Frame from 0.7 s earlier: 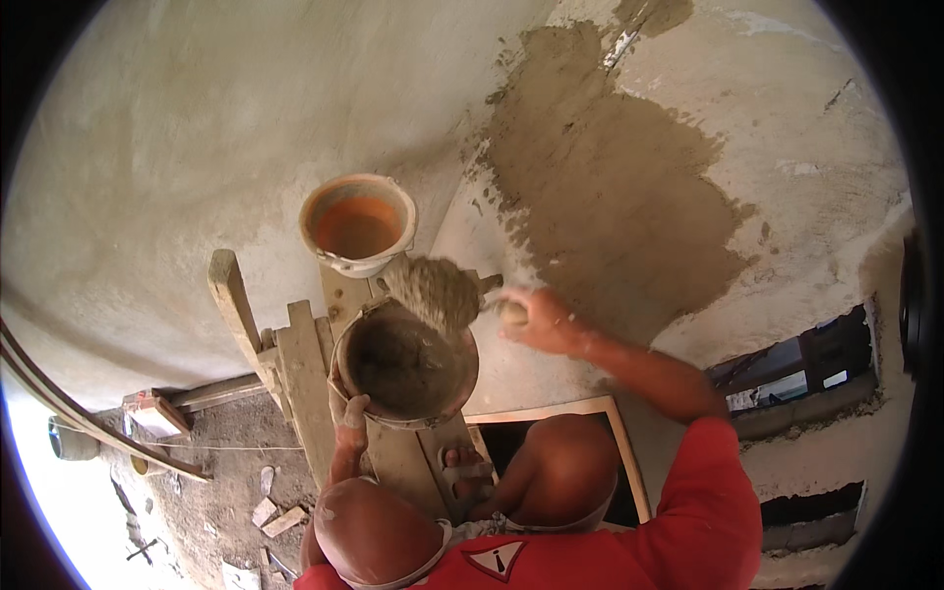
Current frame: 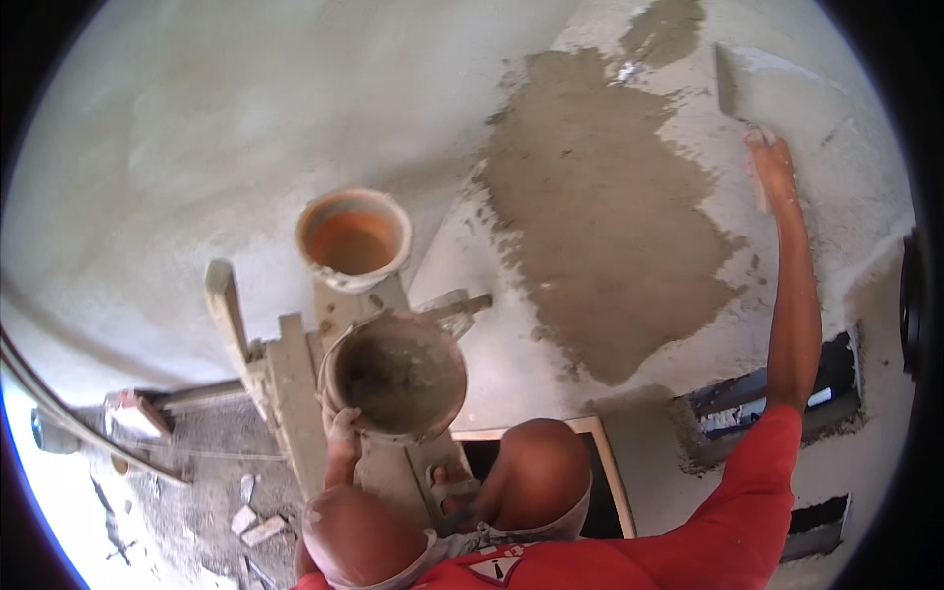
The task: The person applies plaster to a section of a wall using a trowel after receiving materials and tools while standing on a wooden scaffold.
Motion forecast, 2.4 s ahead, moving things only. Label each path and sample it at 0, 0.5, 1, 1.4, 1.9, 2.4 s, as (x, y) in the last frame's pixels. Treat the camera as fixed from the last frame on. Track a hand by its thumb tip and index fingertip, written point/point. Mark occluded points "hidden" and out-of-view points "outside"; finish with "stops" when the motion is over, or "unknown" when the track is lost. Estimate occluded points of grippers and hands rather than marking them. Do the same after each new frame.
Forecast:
metal trowel with wooden handle: (736, 112) (458, 348) (440, 378) (443, 400) (429, 394) (423, 334)
left hand: (352, 414)/(337, 381) (377, 408)/(362, 373) (364, 407)/(353, 373) (380, 403)/(365, 373) (364, 417)/(356, 387) (359, 419)/(325, 392)
right hand: (739, 135)/(736, 136) (504, 357)/(497, 345) (490, 365)/(481, 355) (471, 410)/(468, 397) (461, 412)/(464, 396) (468, 368)/(471, 339)

